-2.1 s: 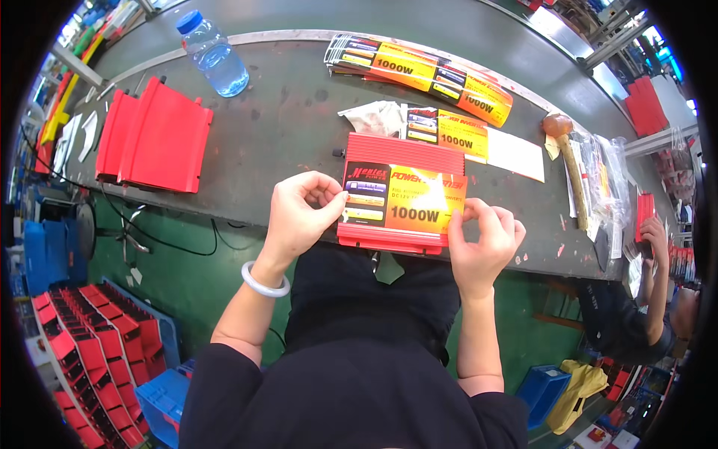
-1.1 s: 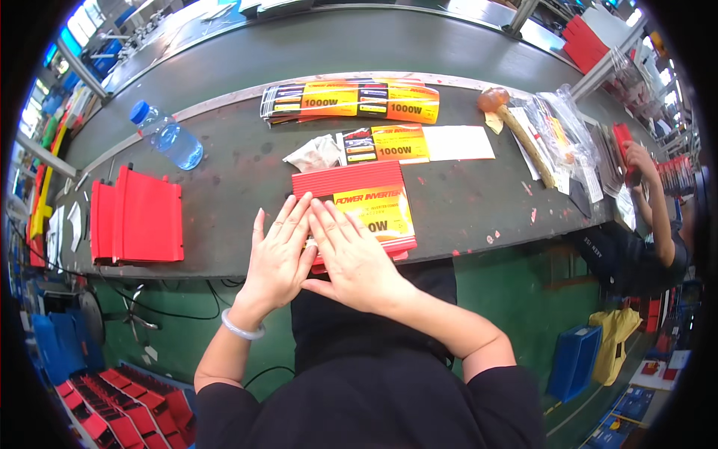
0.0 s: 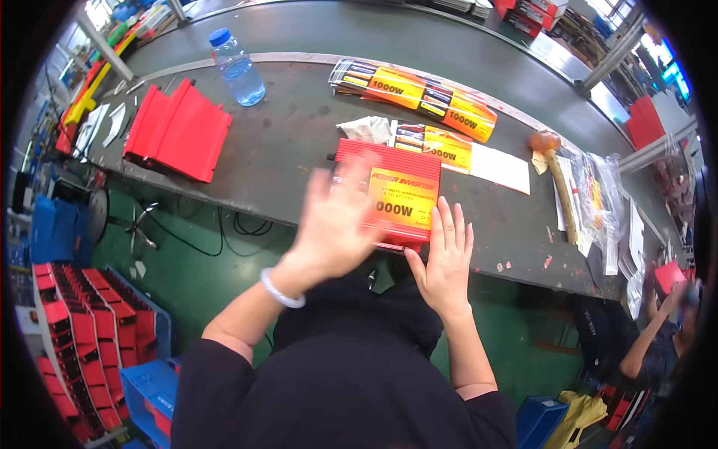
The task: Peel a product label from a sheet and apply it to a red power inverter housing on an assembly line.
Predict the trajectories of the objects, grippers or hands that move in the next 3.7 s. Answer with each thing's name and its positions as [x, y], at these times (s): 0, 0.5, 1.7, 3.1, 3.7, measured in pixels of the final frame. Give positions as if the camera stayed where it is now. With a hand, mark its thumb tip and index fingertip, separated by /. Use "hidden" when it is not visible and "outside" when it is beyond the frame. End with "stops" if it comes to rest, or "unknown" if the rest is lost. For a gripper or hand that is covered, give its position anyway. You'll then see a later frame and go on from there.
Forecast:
red power inverter housing: [387, 194] [387, 194] [486, 199] [648, 235] [646, 232]
yellow and black 1000W label: [387, 199] [378, 193] [486, 209] [655, 238] [655, 238]
left hand: [376, 224]/[382, 180] [290, 194]/[280, 170] [424, 187]/[437, 154] [474, 160]/[479, 149] [328, 100]/[324, 89]
right hand: [406, 251]/[436, 209] [448, 224]/[453, 203] [508, 229]/[509, 206] [642, 267]/[634, 260] [654, 275]/[645, 277]

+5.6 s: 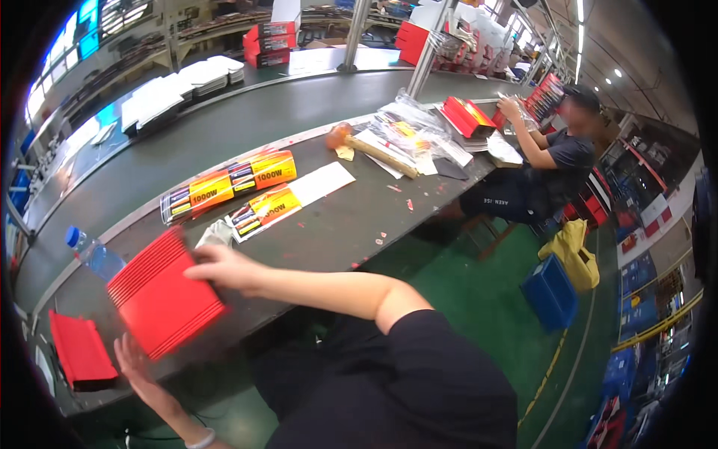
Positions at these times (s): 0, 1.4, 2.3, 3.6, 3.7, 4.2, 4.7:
red power inverter housing: [166, 294] [268, 263] stops
yellow and black 1000W label: [265, 210] [271, 215] [296, 155] [305, 167] [321, 162] [323, 159] [325, 155]
white label backing sheet: [295, 196] [299, 200] [312, 186] [298, 190] [292, 186] [265, 188] [265, 185]
left hand: [120, 367]/[120, 338] [208, 260]/[202, 244] [263, 199]/[259, 187] [290, 190]/[289, 189] [263, 186]/[267, 177] [211, 194]/[221, 178] [211, 193]/[222, 177]
right hand: [185, 274]/[185, 255] [286, 213]/[300, 188] [332, 140]/[327, 135] [325, 169]/[316, 168] [349, 158]/[335, 153] [360, 148]/[340, 141] [364, 144]/[343, 138]

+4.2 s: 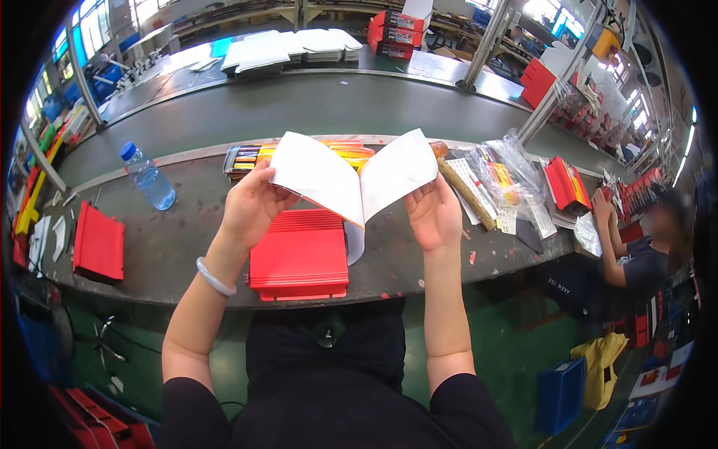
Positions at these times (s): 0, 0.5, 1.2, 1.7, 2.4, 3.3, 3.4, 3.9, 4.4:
yellow and black 1000W label: [398, 171] [401, 168] [415, 172] [418, 176] [433, 169] [448, 167] [448, 170] [451, 170] [457, 171]
white label backing sheet: [325, 180] [325, 177] [328, 179] [325, 177] [328, 161] [331, 150] [330, 149] [333, 136] [331, 113]
left hand: [267, 167]/[284, 154] [267, 166]/[284, 154] [264, 162]/[282, 151] [255, 167]/[266, 162] [255, 159]/[265, 154] [247, 158]/[257, 152] [245, 153]/[256, 147] [243, 133]/[254, 129] [252, 106]/[262, 101]
right hand: [439, 175]/[421, 160] [444, 173]/[425, 157] [462, 177]/[444, 160] [464, 182]/[448, 165] [479, 186]/[466, 171] [491, 194]/[479, 178] [491, 194]/[480, 179] [494, 196]/[486, 184] [500, 197]/[493, 186]

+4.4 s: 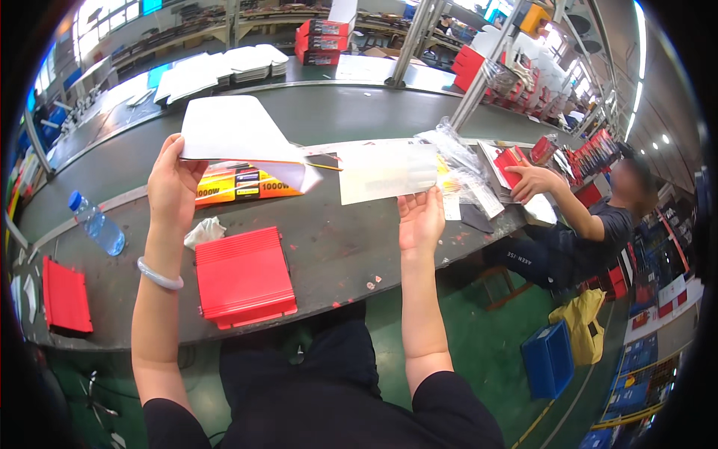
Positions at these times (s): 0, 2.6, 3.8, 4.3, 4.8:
yellow and black 1000W label: [388, 169] [366, 192] [260, 192] [251, 197] [243, 204]
left hand: [178, 140]/[187, 133] [230, 373]/[225, 358] [215, 194]/[223, 177] [186, 205]/[197, 196] [181, 215]/[191, 209]
right hand: [436, 187]/[428, 177] [411, 193]/[397, 179] [325, 190]/[321, 171] [314, 205]/[313, 202] [308, 210]/[305, 208]

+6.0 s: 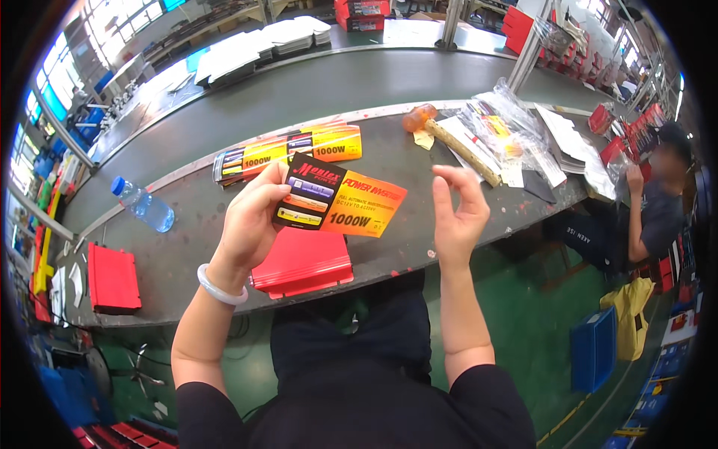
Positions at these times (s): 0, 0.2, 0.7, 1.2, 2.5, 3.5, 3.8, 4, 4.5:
yellow and black 1000W label: [340, 198] [349, 202] [352, 207] [351, 216] [322, 203] [320, 204] [320, 197] [321, 197] [349, 169]
left hand: [280, 184]/[301, 171] [297, 180]/[314, 173] [307, 185]/[311, 185] [316, 192]/[310, 195] [254, 177]/[284, 155] [248, 183]/[278, 153] [245, 188]/[273, 153] [244, 190]/[269, 155] [257, 161]/[271, 152]
right hand: [433, 179]/[435, 171] [397, 188]/[398, 176] [394, 196]/[399, 192] [388, 200]/[394, 200] [404, 192]/[391, 197] [397, 205]/[392, 202] [385, 193]/[395, 177] [388, 184]/[407, 158] [409, 166]/[438, 121]

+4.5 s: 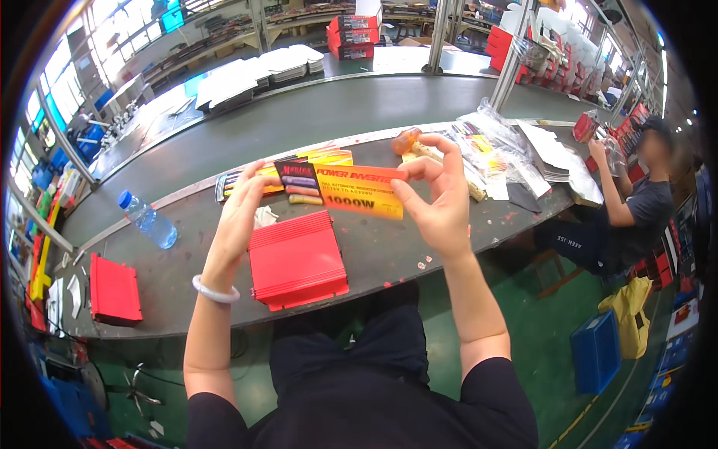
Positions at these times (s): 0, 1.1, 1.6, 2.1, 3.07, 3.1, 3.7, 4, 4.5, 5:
yellow and black 1000W label: [342, 187] [347, 214] [342, 212] [341, 212] [334, 217] [334, 216] [331, 214] [330, 208] [328, 202] [321, 205]
left hand: [260, 181]/[272, 174] [340, 187]/[338, 181] [320, 197]/[322, 190] [313, 196]/[312, 192] [299, 199]/[296, 193] [298, 199]/[296, 193] [287, 199]/[286, 194] [281, 198]/[280, 193] [271, 200]/[271, 194] [262, 202]/[259, 196]
right hand: [395, 183]/[418, 142] [387, 173]/[381, 122] [384, 170]/[374, 125] [380, 171]/[371, 126] [384, 168]/[378, 124] [384, 167]/[378, 124] unknown

